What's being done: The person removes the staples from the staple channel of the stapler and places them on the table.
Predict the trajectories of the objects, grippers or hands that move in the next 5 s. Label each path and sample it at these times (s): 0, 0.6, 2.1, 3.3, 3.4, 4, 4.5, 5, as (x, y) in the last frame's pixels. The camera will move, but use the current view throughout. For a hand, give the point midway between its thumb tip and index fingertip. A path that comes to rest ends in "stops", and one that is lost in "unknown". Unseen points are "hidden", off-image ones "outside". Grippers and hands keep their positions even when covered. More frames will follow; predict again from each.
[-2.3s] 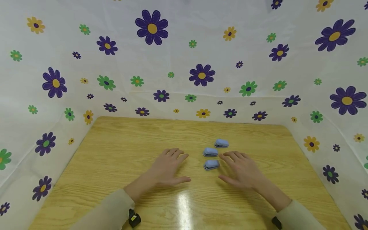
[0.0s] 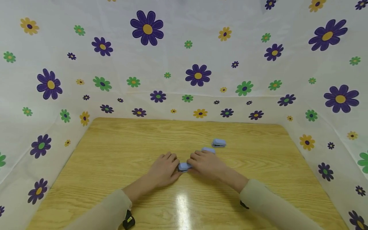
small light blue stapler: (185, 167) (168, 164) (160, 163) (160, 163) (160, 163) (164, 162) stops
left hand: (181, 168) (165, 165) (159, 164) stops
right hand: (190, 166) (174, 162) (164, 162) (164, 161) (164, 161) (169, 157) (174, 155) (176, 155)

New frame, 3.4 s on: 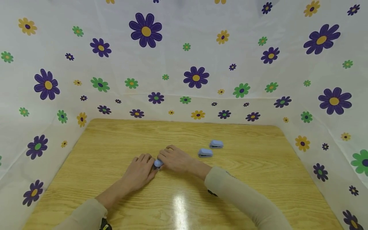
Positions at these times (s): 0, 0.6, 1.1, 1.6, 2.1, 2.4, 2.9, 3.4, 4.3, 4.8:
small light blue stapler: (158, 164) (162, 163) (164, 162) (165, 162) (164, 159) stops
right hand: (162, 162) (167, 158) (172, 156) (174, 156) (172, 152) (173, 154) (167, 161) (163, 162) (160, 162) (160, 163)

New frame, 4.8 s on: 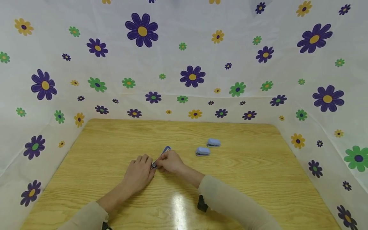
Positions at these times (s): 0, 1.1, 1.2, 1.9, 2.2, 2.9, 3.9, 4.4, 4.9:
small light blue stapler: (202, 151) (202, 151) (202, 151) (202, 151) (202, 151) (202, 151) (201, 151) (199, 154) (192, 161)
left hand: (155, 165) (154, 166) (154, 166) (154, 165) (154, 165) (155, 165) (155, 165) (155, 165) (169, 164)
right hand: (158, 162) (163, 174) (162, 175) (169, 171) (179, 167) (201, 157) (204, 150) (202, 153) (196, 158)

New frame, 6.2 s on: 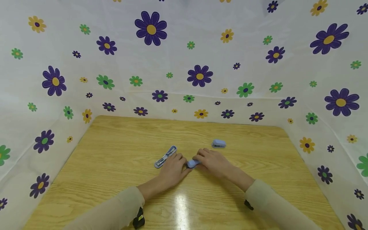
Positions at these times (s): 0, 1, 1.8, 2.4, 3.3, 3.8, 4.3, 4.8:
right hand: (196, 162) (193, 162) (198, 158) (200, 154) (202, 150) (202, 153) (195, 161) (192, 161)

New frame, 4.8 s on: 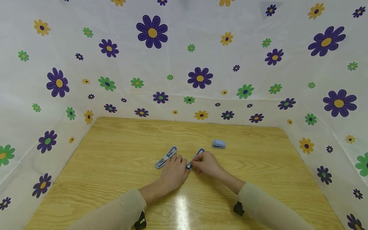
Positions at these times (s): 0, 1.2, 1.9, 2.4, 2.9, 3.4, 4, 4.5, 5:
silver strip of staples: hidden (190, 163) (191, 177) (188, 181) (188, 180) (188, 180) (188, 180) (188, 180) hidden
right hand: (192, 162) (193, 160) (194, 173) (192, 175) (203, 159) (215, 143) (218, 142) (219, 144) (223, 150)

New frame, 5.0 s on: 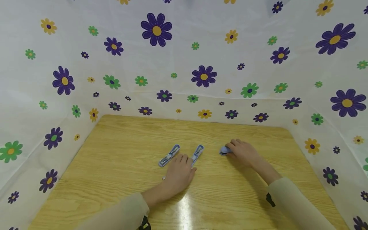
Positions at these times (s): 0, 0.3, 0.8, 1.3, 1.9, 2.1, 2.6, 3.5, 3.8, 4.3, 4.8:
small light blue stapler: (225, 150) (225, 156) (223, 162) (221, 165) (221, 165) (220, 166) (220, 165) (223, 162) (225, 160) stops
left hand: (193, 164) (207, 166) (215, 168) stops
right hand: (226, 150) (227, 154) (226, 159) (223, 162) (222, 162) (222, 161) (222, 161) (226, 157) (227, 155) (230, 154) (231, 154)

